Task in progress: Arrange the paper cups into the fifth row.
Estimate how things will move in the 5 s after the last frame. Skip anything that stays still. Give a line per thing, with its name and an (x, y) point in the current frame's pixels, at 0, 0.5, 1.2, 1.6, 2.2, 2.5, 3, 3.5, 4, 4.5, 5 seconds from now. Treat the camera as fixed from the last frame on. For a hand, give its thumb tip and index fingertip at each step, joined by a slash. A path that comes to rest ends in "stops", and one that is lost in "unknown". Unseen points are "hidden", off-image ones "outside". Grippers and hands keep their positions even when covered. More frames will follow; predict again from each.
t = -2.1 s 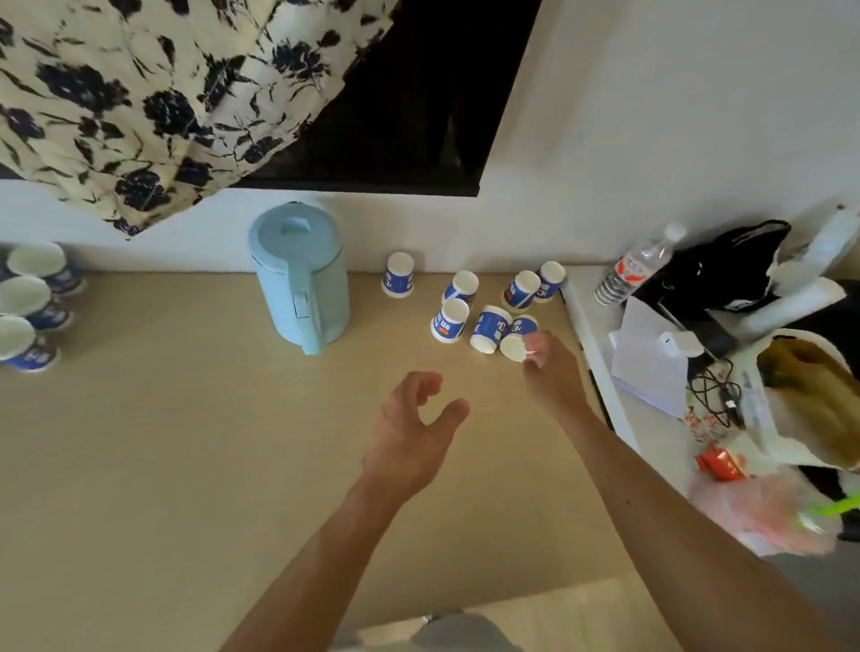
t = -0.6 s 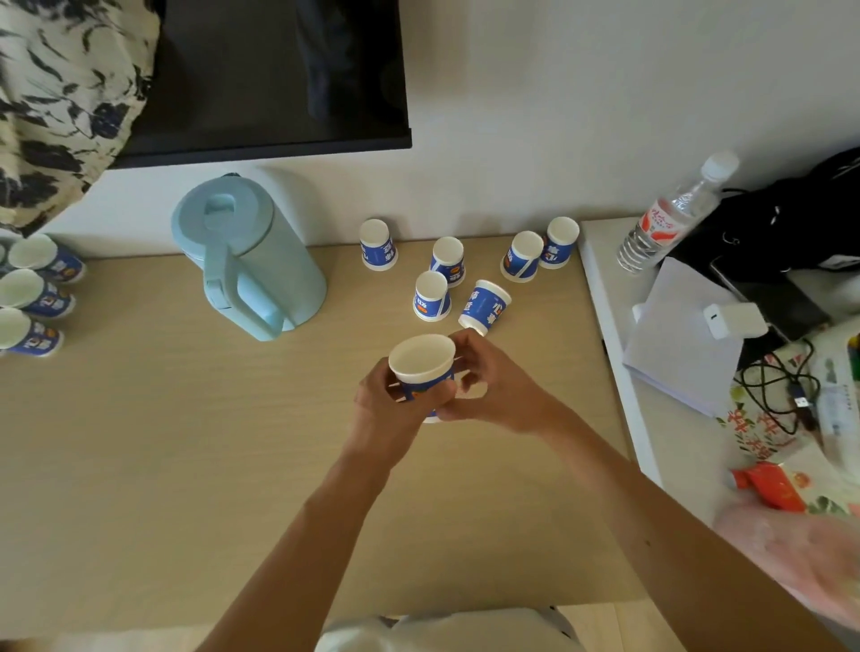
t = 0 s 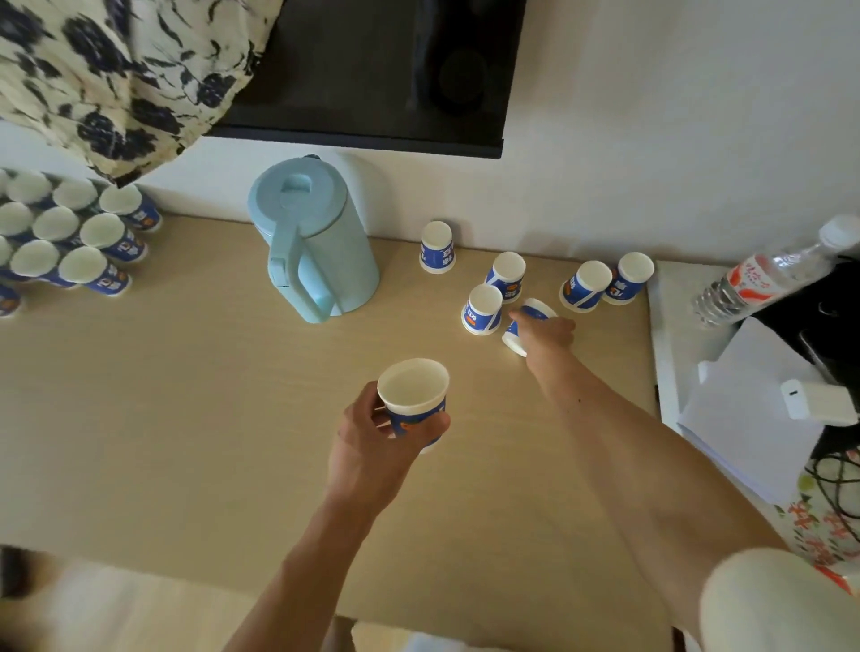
blue and white paper cup: (414, 398) (336, 435) outside outside outside outside outside outside outside outside (37, 335)
blue and white paper cup: (528, 324) (493, 389) (53, 575) outside outside outside outside (7, 305) (22, 298) stops
left hand: (442, 423)/(421, 389) (369, 463)/(344, 423) outside outside outside outside outside outside outside outside outside
right hand: (510, 307)/(555, 326) (470, 393)/(506, 375) (18, 623)/(74, 528) outside outside outside outside (7, 320)/(27, 294) (31, 319)/(38, 293) outside/(9, 329) outside/(17, 322)

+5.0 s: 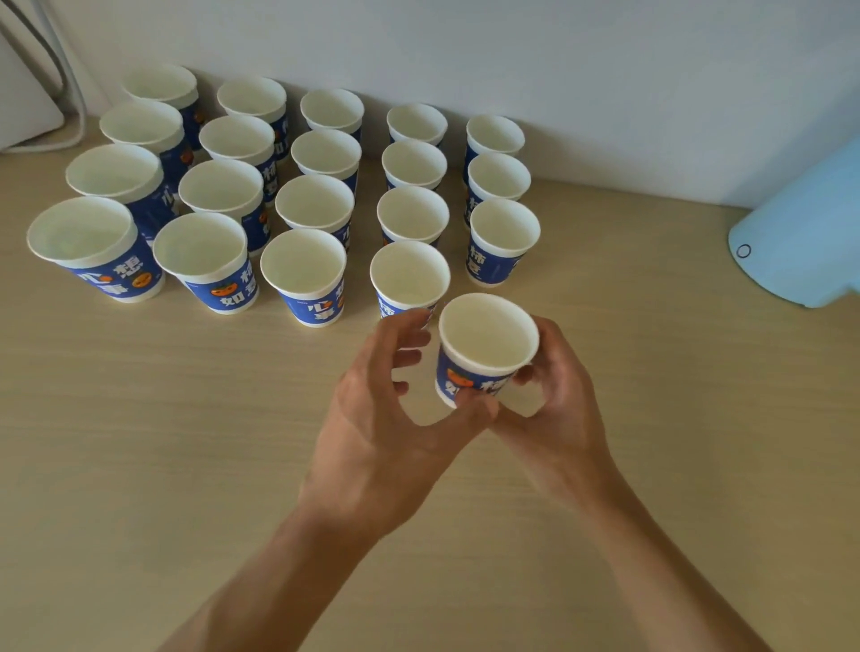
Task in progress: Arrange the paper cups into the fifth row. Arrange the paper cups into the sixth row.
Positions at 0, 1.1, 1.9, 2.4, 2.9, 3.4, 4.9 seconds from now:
blue and white paper cup: (482, 348) (509, 298) stops
left hand: (493, 407)/(444, 316) (434, 455)/(392, 374) unknown
right hand: (464, 390)/(492, 320) (488, 348)/(540, 294) outside unknown

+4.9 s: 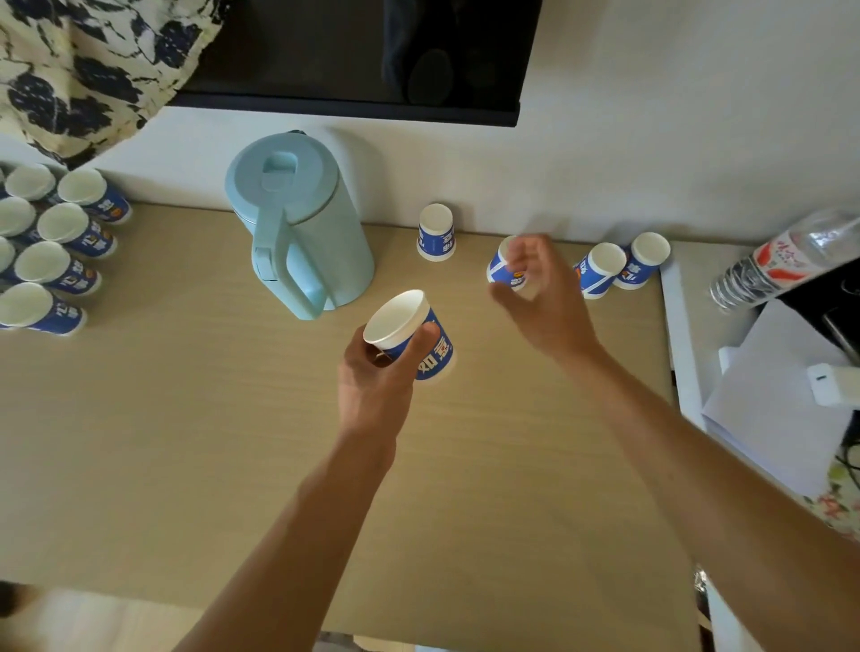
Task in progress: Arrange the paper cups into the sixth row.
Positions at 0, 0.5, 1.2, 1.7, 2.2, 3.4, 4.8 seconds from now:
blue and white paper cup: (410, 335) (373, 347) (256, 397) outside outside outside outside
blue and white paper cup: (507, 265) (503, 278) (375, 377) outside outside outside outside
left hand: (436, 329)/(410, 317) (392, 343)/(365, 324) (227, 442)/(200, 404) outside outside outside outside
right hand: (494, 290)/(509, 257) (502, 271)/(509, 259) (366, 400)/(371, 369) outside/(1, 514) outside outside outside

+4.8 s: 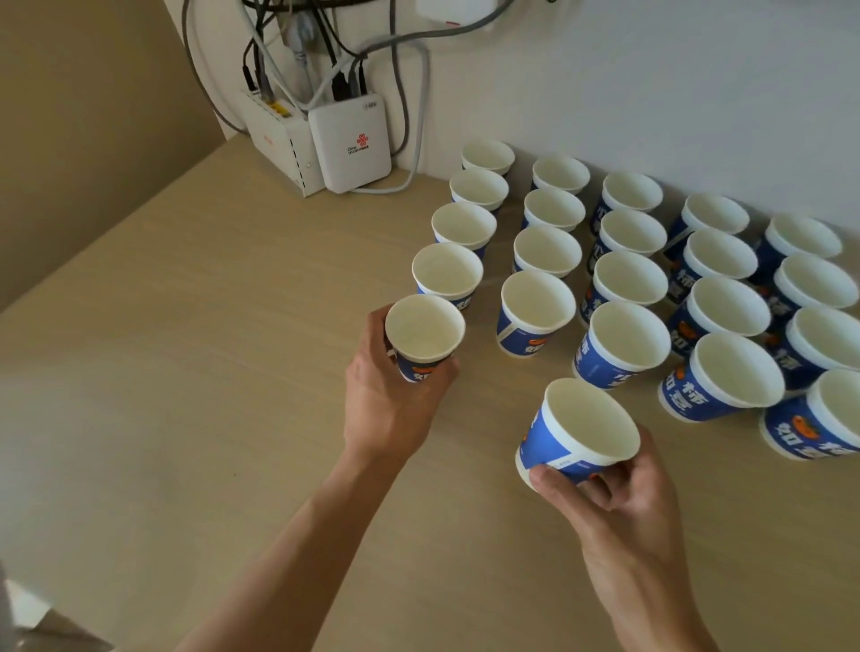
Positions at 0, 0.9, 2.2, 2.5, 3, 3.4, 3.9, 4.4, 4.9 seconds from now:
blue and white paper cup: (576, 434) (542, 390) (525, 374) stops
left hand: (454, 361)/(417, 312) (453, 432)/(371, 348) (586, 630)/(485, 482) unknown
right hand: (532, 483)/(575, 409) (496, 428)/(547, 366) (729, 551)/(794, 494) outside unknown

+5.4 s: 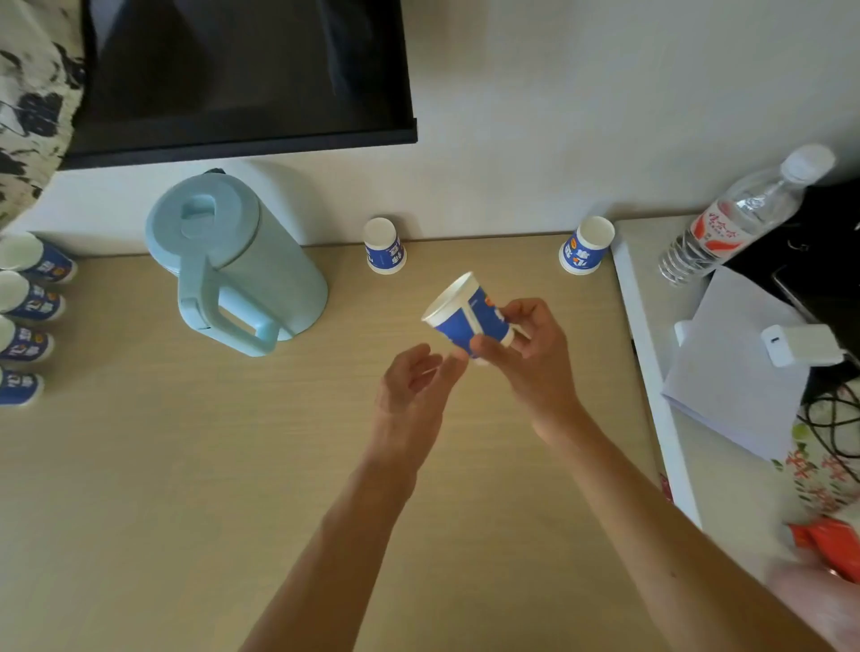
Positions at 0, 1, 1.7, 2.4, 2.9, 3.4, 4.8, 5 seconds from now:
blue and white paper cup: (469, 316) (371, 387) (125, 576) outside outside outside outside outside
blue and white paper cup: (586, 245) (564, 266) (325, 455) outside outside outside outside outside
left hand: (469, 349)/(443, 348) (406, 395)/(372, 366) (180, 583)/(135, 544) outside outside outside outside outside
right hand: (468, 344)/(501, 320) (570, 268)/(573, 251) (321, 467)/(323, 442) outside outside outside outside outside

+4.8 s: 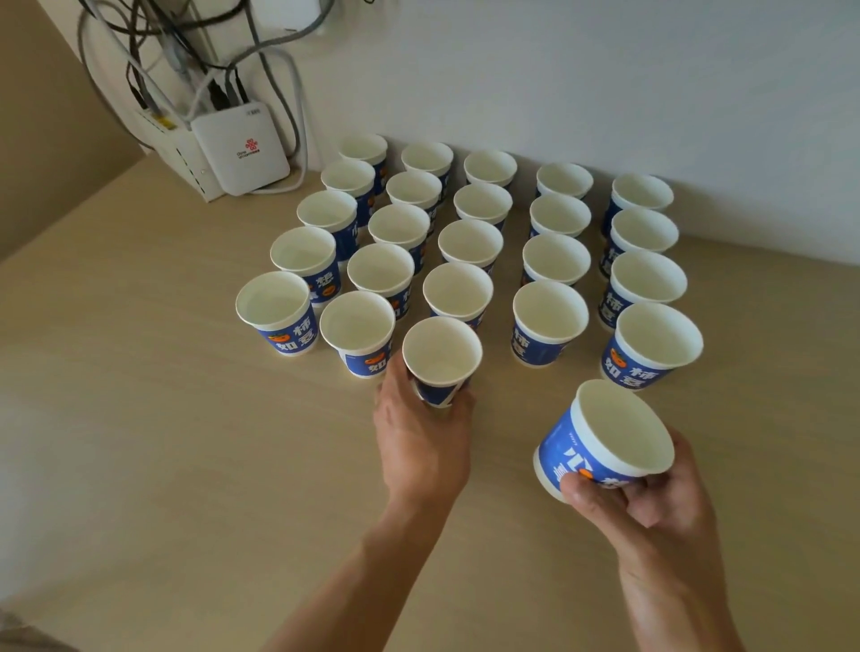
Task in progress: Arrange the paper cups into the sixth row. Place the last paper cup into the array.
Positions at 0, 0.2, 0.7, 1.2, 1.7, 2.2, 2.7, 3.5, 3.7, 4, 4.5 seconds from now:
blue and white paper cup: (602, 441) (605, 445) (559, 403) (540, 382) stops
left hand: (474, 386)/(432, 344) (475, 384)/(429, 341) (488, 490)/(388, 414) (504, 553)/(404, 443) (476, 519)/(388, 440) outside unknown
right hand: (566, 493)/(609, 418) (568, 498)/(613, 421) (521, 440)/(573, 381) (505, 416)/(552, 367) (534, 463)/(591, 404) outside unknown

